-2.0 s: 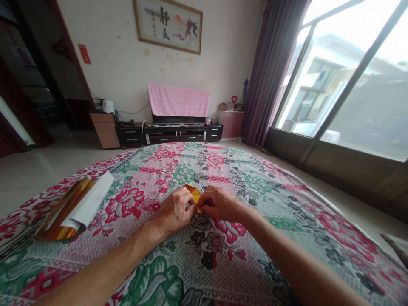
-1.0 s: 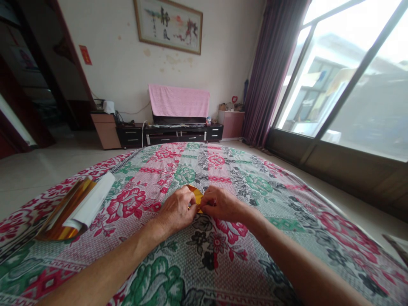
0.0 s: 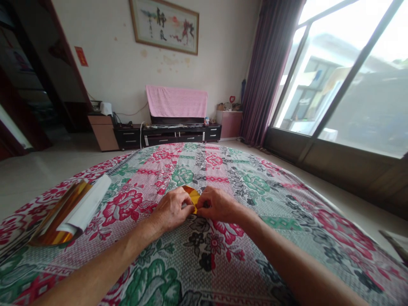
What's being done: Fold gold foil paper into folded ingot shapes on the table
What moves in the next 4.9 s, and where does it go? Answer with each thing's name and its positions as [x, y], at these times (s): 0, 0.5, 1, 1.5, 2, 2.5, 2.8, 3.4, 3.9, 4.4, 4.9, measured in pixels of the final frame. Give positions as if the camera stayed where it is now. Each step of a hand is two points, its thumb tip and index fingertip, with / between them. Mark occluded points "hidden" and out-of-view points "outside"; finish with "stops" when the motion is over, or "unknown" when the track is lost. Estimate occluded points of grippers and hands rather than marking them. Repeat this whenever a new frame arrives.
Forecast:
left hand: [191, 205]/[190, 208] [191, 206]/[190, 207] [194, 206]/[189, 207] [183, 204]/[181, 211] [185, 207]/[182, 210] [184, 206]/[186, 209] stops

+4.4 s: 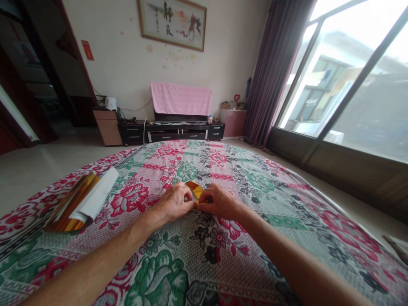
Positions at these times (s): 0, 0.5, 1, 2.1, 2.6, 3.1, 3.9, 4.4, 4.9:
left hand: [194, 202]/[191, 203] [193, 203]/[192, 204] [172, 190]/[181, 187] [179, 195]/[189, 195] [182, 194]/[192, 195] [187, 195]/[190, 199] [185, 200]/[188, 205] [187, 195]/[191, 197] [186, 191]/[192, 183]
right hand: [200, 206]/[202, 206] [205, 208]/[201, 208] [206, 210]/[201, 206] [209, 206]/[204, 208] [212, 198]/[207, 202] [218, 195]/[209, 197] [214, 200]/[208, 199] [209, 194]/[209, 200] [208, 191]/[207, 196]

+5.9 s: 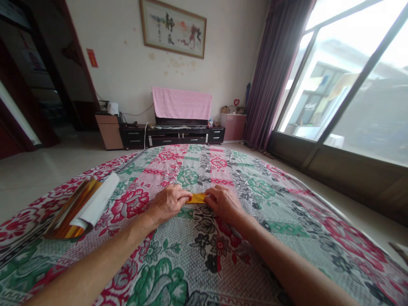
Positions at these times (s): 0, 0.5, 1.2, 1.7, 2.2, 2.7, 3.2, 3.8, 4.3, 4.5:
left hand: [188, 197]/[193, 198] [187, 197]/[188, 200] [185, 201]/[190, 199] [186, 199]/[193, 200] [185, 202]/[193, 204] [185, 203]/[192, 205] [186, 202]/[192, 205] [187, 202]/[189, 206] [185, 208]/[188, 211] [185, 209]/[188, 212]
right hand: [207, 197]/[205, 196] [207, 198]/[206, 202] [206, 203]/[205, 202] [210, 199]/[204, 200] [215, 204]/[205, 205] [213, 202]/[205, 204] [205, 203]/[203, 205] stops

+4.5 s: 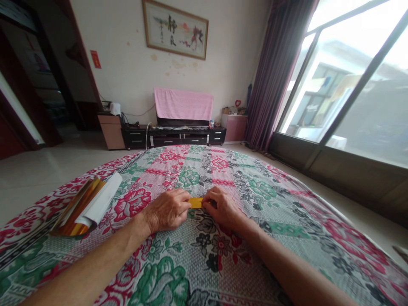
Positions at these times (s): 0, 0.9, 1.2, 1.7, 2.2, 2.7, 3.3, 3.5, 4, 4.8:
left hand: [187, 209]/[189, 212] [185, 210]/[192, 210] [197, 217]/[203, 209] [197, 215]/[200, 214] [197, 214]/[205, 212] [198, 215]/[205, 212] [199, 215]/[205, 213] [196, 213]/[203, 210] [185, 198]/[194, 194] [188, 201]/[192, 189]
right hand: [206, 203]/[203, 205] [205, 204]/[205, 199] [206, 203]/[210, 197] [206, 203]/[210, 198] [207, 202]/[210, 198] [211, 198]/[211, 197] [213, 193]/[205, 194] [206, 198]/[199, 201] [201, 208]/[190, 207] [200, 212]/[189, 211]

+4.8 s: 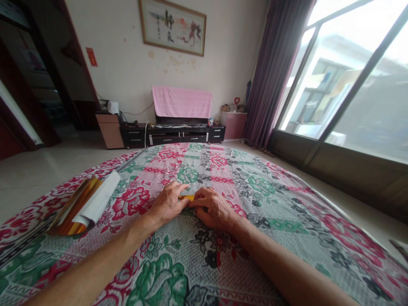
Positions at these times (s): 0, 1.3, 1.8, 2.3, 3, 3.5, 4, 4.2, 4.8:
gold foil paper sheet: [189, 199] [187, 200] [194, 199] [195, 194] [193, 188] [196, 187] stops
left hand: [186, 198]/[190, 187] [177, 195]/[184, 196] [184, 201]/[187, 198] [183, 196]/[184, 193] [183, 184]/[187, 185] stops
right hand: [198, 209]/[187, 209] [201, 204]/[192, 205] [205, 194]/[202, 192] [208, 191]/[202, 190] [209, 188]/[204, 185] [211, 184]/[205, 183] [209, 182]/[207, 182] stops

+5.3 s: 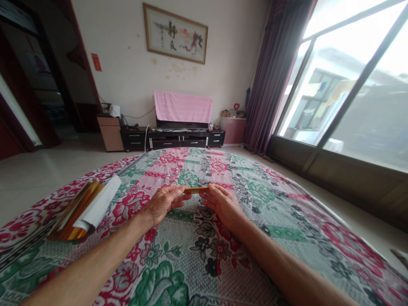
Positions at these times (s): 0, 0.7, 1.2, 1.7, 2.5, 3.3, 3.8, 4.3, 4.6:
left hand: [185, 189]/[188, 188] [185, 189]/[189, 188] [188, 191]/[190, 191] [191, 194]/[191, 195] [192, 194]/[193, 195] [190, 196]/[194, 194] [190, 197]/[193, 192] [189, 195]/[191, 190] [188, 193]/[191, 189]
right hand: [211, 186]/[209, 187] [211, 186]/[208, 188] [210, 187]/[206, 187] [205, 190]/[203, 187] [206, 199]/[201, 190] [205, 195]/[199, 191] [206, 197]/[201, 190] [205, 194]/[202, 190] [206, 193]/[202, 189]

